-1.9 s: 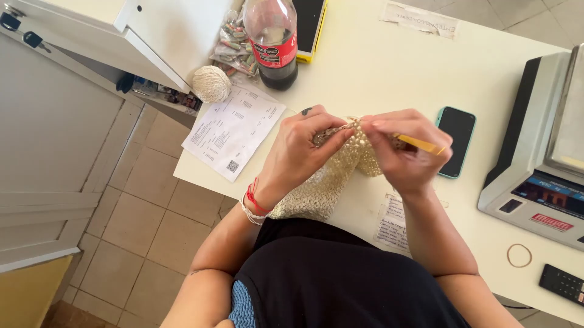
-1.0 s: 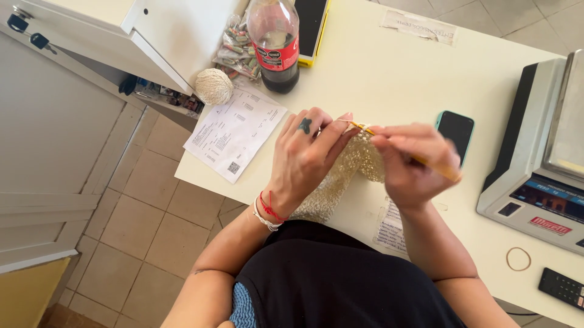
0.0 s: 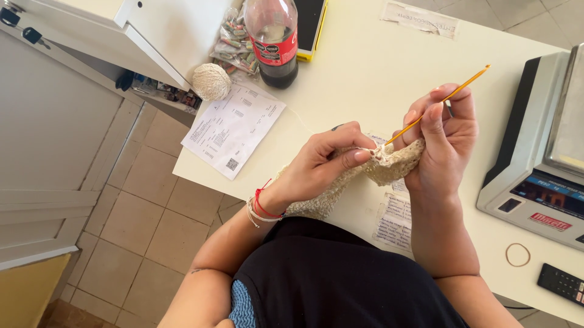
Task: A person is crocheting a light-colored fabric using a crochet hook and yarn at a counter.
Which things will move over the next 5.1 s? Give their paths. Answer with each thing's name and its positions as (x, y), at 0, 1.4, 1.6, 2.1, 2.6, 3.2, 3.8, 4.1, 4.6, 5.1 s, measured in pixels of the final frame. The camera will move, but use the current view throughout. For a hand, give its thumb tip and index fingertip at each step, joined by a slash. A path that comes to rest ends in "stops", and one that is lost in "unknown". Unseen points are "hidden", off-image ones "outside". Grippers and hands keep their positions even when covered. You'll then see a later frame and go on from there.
yellow-orange crochet hook: (435, 106) (437, 120) (423, 118) (403, 147) (434, 113) (424, 125) (386, 152) (430, 118) (393, 162) (432, 118)
cream crocheted fabric: (358, 173) (354, 165) (356, 166) (350, 170) (359, 177) (352, 169) (342, 174) (350, 167) (342, 173) (359, 174)
left hand: (367, 154)/(381, 156) (364, 140)/(367, 137) (364, 143)/(361, 134) (366, 147)/(368, 124) (369, 159)/(372, 160) (364, 144)/(356, 137) (360, 141)/(353, 128) (358, 147)/(361, 142) (354, 130)/(347, 124) (372, 161)/(368, 157)
right hand: (438, 105)/(439, 98) (425, 116)/(439, 118) (417, 116)/(438, 116) (387, 146)/(403, 147) (435, 114)/(439, 106) (414, 118)/(431, 122) (370, 143)/(386, 149) (426, 111)/(436, 114) (365, 148)/(383, 162) (430, 122)/(438, 114)

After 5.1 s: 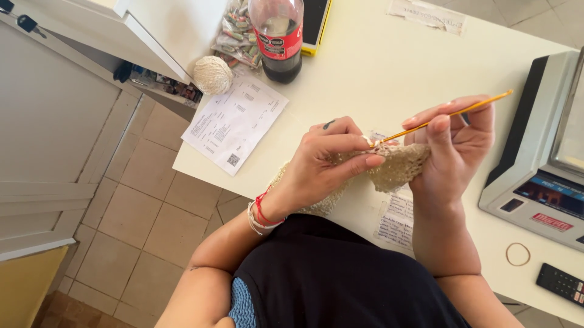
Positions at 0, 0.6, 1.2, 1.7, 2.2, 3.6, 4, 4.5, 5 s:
yellow-orange crochet hook: (443, 117) (438, 116) (407, 110) (414, 121) (394, 134) (427, 107) (430, 120) (420, 150) (397, 141)
cream crocheted fabric: (365, 173) (366, 176) (350, 165) (345, 166) (342, 166) (360, 171) (355, 163) (350, 166) (347, 169)
left hand: (379, 160)/(375, 155) (374, 162)/(376, 171) (364, 151)/(349, 135) (350, 139)/(348, 140) (353, 137)/(357, 131) (363, 153)/(374, 155) (365, 138)/(366, 137) (363, 133)/(363, 130) (362, 138)/(365, 125)
right hand: (442, 120)/(448, 112) (443, 110)/(446, 108) (407, 102)/(420, 113) (406, 113)/(422, 119) (377, 132)/(394, 137) (434, 97)/(433, 98) (426, 113)/(438, 118) (409, 146)/(429, 145) (387, 134)/(401, 142)

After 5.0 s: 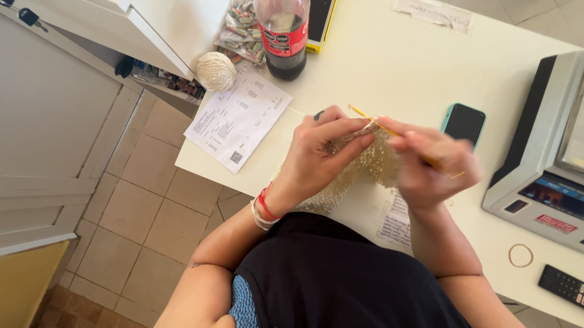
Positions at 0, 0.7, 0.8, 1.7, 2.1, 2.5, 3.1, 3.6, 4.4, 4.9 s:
yellow-orange crochet hook: (405, 142) (397, 159) (394, 143) (412, 112) (427, 102) (527, 128) (467, 114) (466, 122) (479, 154) (478, 157)
cream crocheted fabric: (354, 169) (348, 168) (349, 170) (363, 165) (355, 168) (411, 149) (400, 187) (385, 185) (392, 179) (391, 182)
left hand: (370, 139)/(372, 126) (362, 120)/(359, 113) (369, 130)/(371, 119) (371, 143)/(372, 137) (367, 123)/(368, 124) (431, 128)/(417, 133) (433, 173)/(422, 139) (399, 155)/(396, 148) (403, 144)/(400, 138) (402, 145)/(399, 141)
right hand: (395, 134)/(409, 144) (389, 149)/(398, 156) (389, 141)/(394, 144) (419, 104)/(427, 112) (375, 144)/(386, 131) (511, 165)/(526, 151) (459, 112)/(449, 111) (453, 118)/(470, 116) (449, 143)/(468, 146) (453, 148)/(469, 152)

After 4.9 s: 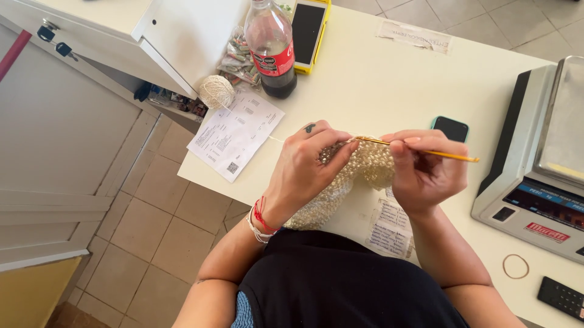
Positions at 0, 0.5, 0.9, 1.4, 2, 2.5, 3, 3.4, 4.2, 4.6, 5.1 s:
yellow-orange crochet hook: (417, 149) (410, 159) (402, 145) (408, 143) (419, 126) (416, 122) (416, 144) (398, 150) (414, 155) (411, 143) (418, 123)
cream crocheted fabric: (347, 175) (344, 177) (343, 178) (344, 176) (356, 177) (356, 179) (350, 174) (345, 183) (351, 175) (357, 177) (357, 183)
left hand: (355, 143)/(353, 140) (355, 145)/(352, 142) (360, 148)/(359, 145) (353, 140)/(348, 136) (359, 159)/(366, 157) (368, 160)/(374, 157) (357, 146)/(352, 146) (363, 159)/(363, 141) (352, 146)/(353, 132) (362, 160)/(366, 146) (360, 167)/(370, 169)
right hand: (393, 142)/(411, 147) (382, 148)/(402, 155) (379, 141)/(397, 144) (388, 135)/(408, 138) (420, 121)/(425, 118) (420, 113)/(421, 115) (402, 139)/(416, 140) (381, 142)/(405, 148) (403, 150)/(411, 147) (406, 142)/(418, 140) (423, 115)/(420, 119)

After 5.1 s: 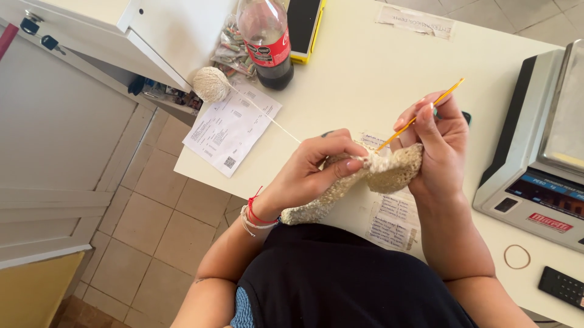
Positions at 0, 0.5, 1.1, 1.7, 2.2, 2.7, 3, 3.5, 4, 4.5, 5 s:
yellow-orange crochet hook: (420, 115) (419, 138) (415, 131) (385, 167) (418, 124) (401, 123) (411, 135) (383, 163) (424, 122) (370, 169) (415, 122)
cream crocheted fabric: (356, 179) (349, 168) (346, 168) (343, 172) (357, 173) (357, 173) (346, 171) (340, 175) (346, 168) (338, 176) (352, 172)
left hand: (359, 162)/(369, 163) (354, 142)/(348, 143) (353, 147)/(349, 149) (348, 137)/(343, 134) (359, 166)/(358, 170) (362, 160)/(358, 165) (351, 144)/(340, 147) (346, 137)/(335, 145) (353, 145)/(354, 140) (344, 132)/(342, 129) (353, 157)/(358, 156)
right hand: (424, 106)/(421, 110) (407, 135)/(419, 134) (404, 129)/(416, 127) (364, 156)/(374, 162) (423, 118)/(424, 116) (408, 112)/(409, 117) (403, 131)/(413, 134) (361, 156)/(376, 159) (428, 115)/(433, 116) (356, 159)/(363, 162) (422, 116)/(423, 114)

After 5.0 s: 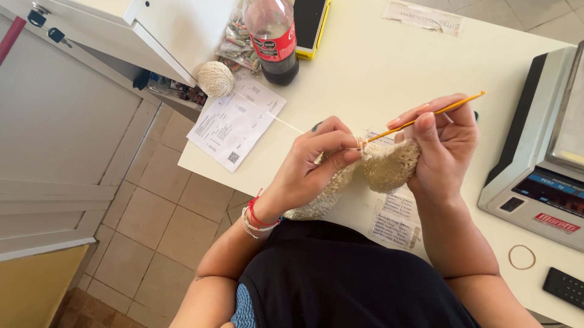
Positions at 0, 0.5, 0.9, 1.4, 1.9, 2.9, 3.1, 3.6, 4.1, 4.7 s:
yellow-orange crochet hook: (422, 118) (406, 114) (403, 114) (364, 73) (411, 73) (394, 91) (410, 96) (451, 143) (443, 159) (455, 120)
cream crocheted fabric: (358, 168) (360, 168) (354, 165) (341, 144) (403, 170) (352, 174) (351, 174) (363, 187) (367, 188) (377, 180)
left hand: (359, 152)/(364, 152) (359, 152)/(360, 160) (357, 136)/(351, 143) (322, 95)/(313, 103) (344, 102)/(339, 104) (351, 132)/(344, 126) (354, 138)/(350, 138) (370, 148)/(363, 149) (374, 148)/(365, 148) (377, 145)/(377, 140)
right hand: (430, 111)/(431, 110) (416, 105)/(412, 111) (400, 106)/(401, 112) (449, 146)/(452, 144) (574, 83)/(579, 85) (381, 92)/(378, 93) (399, 94)/(401, 95) (425, 138)/(447, 137) (413, 150)/(439, 152) (448, 117)/(466, 116)

